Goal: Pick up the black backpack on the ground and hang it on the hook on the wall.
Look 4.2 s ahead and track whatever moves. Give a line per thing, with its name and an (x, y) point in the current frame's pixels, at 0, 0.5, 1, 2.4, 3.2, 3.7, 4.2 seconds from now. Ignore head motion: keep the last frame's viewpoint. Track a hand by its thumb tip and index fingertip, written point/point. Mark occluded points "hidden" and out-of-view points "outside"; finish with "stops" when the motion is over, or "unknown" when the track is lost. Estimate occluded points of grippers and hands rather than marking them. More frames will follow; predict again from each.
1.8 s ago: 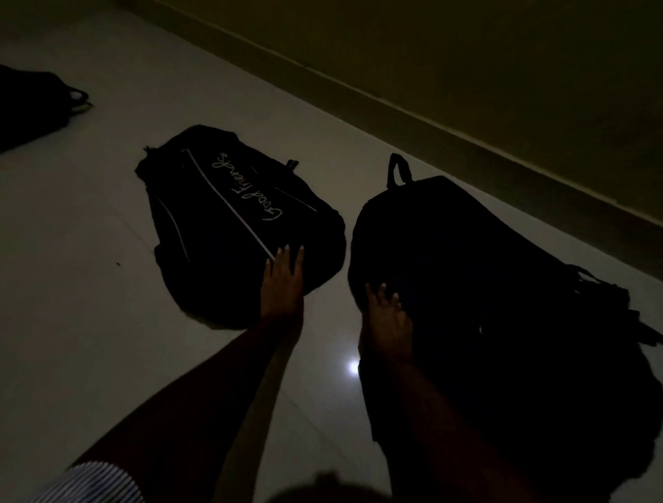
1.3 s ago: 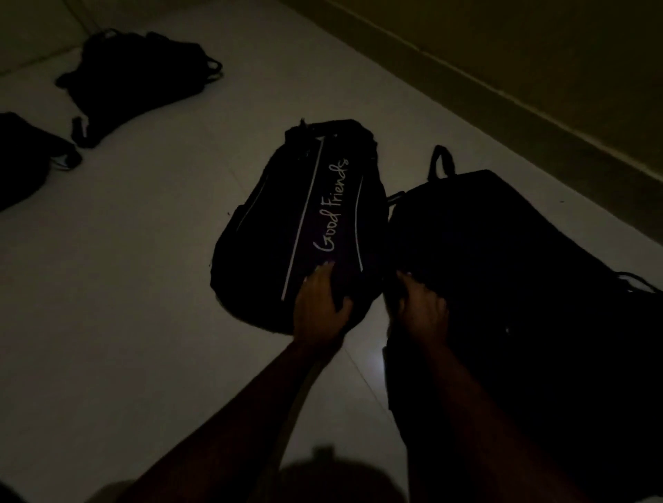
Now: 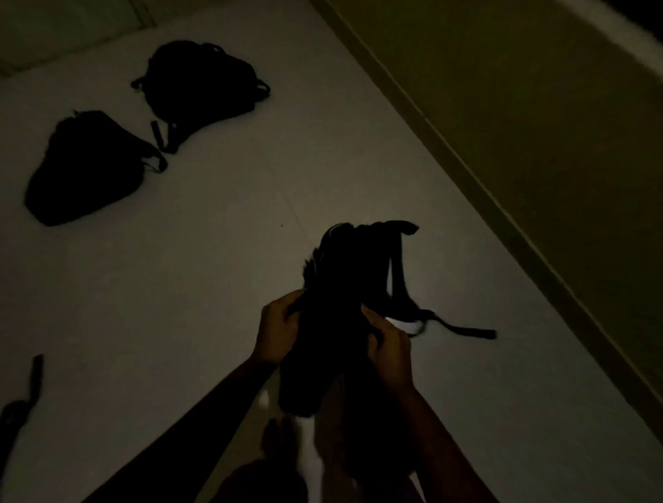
black backpack with Good Friends lettering: (316, 311) (78, 307) (168, 75) outside outside outside outside
large black backpack with purple patch: (368, 332) (2, 298) outside outside stops
left hand: (303, 305)/(302, 284) outside outside outside outside outside outside
right hand: (367, 336)/(357, 308) (133, 290)/(82, 211) outside outside outside outside outside

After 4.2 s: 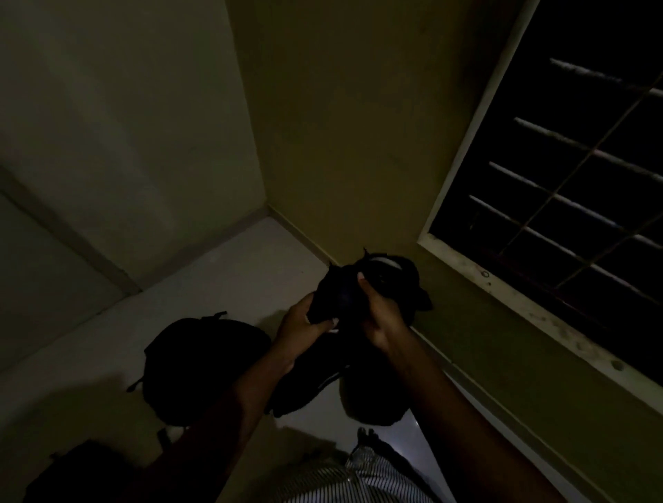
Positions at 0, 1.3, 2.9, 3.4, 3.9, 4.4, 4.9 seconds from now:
black backpack with Good Friends lettering: (342, 327) (312, 353) outside outside outside outside outside
left hand: (335, 316)/(328, 289) (324, 282)/(320, 292) outside unknown
right hand: (356, 274)/(348, 285) (339, 310)/(343, 304) outside unknown

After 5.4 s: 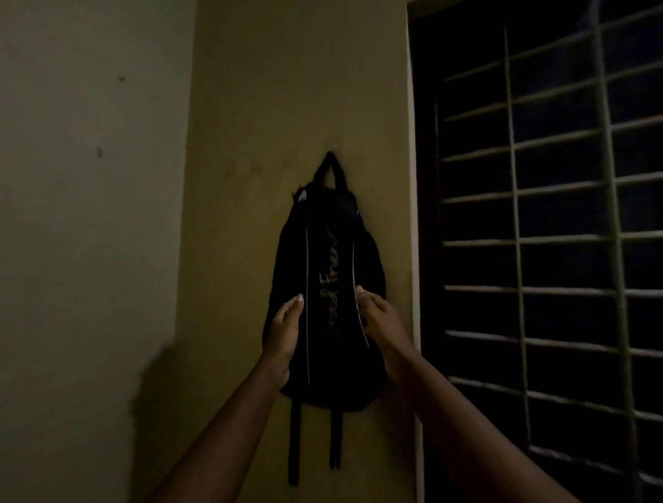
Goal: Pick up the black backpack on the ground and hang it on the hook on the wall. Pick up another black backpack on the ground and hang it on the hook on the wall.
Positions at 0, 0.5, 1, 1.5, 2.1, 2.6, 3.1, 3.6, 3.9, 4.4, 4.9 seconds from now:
black backpack with Good Friends lettering: (327, 301) outside stops
left hand: (304, 303)/(304, 301) outside outside outside outside outside outside outside unknown
right hand: (358, 296)/(352, 297) outside outside outside outside outside outside outside outside outside outside

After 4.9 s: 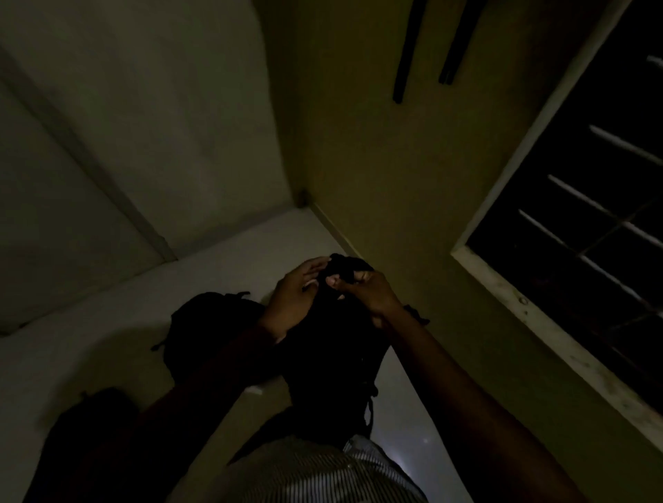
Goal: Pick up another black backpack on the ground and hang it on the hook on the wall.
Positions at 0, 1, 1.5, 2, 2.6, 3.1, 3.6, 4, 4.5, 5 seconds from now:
large black backpack with purple patch: (334, 353) (245, 43) outside outside outside outside outside outside outside outside
left hand: (318, 281)/(328, 261) outside outside outside outside outside outside outside outside outside
right hand: (326, 280)/(325, 279) outside outside outside outside outside outside outside outside outside

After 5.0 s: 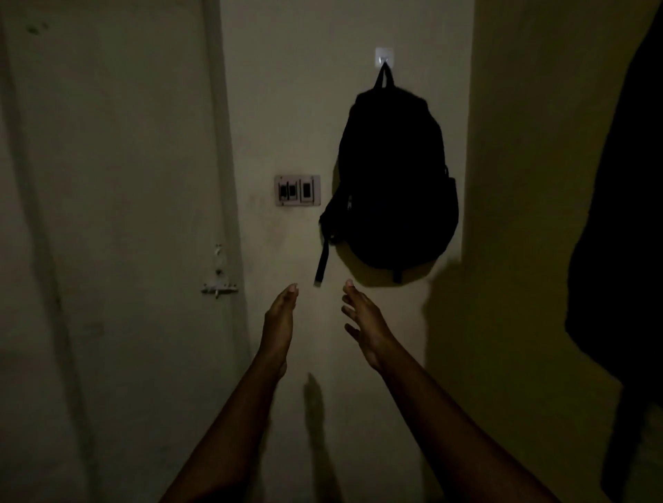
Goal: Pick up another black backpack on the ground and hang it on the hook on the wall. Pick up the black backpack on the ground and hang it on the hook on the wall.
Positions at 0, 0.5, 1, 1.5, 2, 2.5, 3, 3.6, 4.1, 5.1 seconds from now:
left hand: (292, 289)/(296, 284) outside outside outside outside outside outside outside outside outside
right hand: (346, 284)/(345, 285) outside outside outside outside outside outside outside outside outside

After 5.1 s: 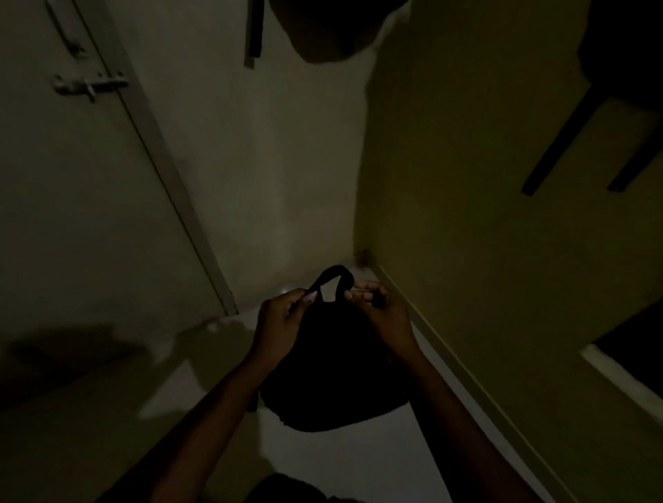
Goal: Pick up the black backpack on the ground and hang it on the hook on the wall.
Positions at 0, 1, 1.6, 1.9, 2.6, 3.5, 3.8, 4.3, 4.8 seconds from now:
plain black backpack: (334, 368) (371, 51) outside outside outside outside outside stops
left hand: (313, 287)/(313, 309) outside outside outside outside outside outside (374, 6)/(406, 18) (231, 225)/(265, 244)
right hand: (342, 289)/(345, 284) outside outside outside outside outside outside (390, 3)/(424, 27) (187, 280)/(229, 312)

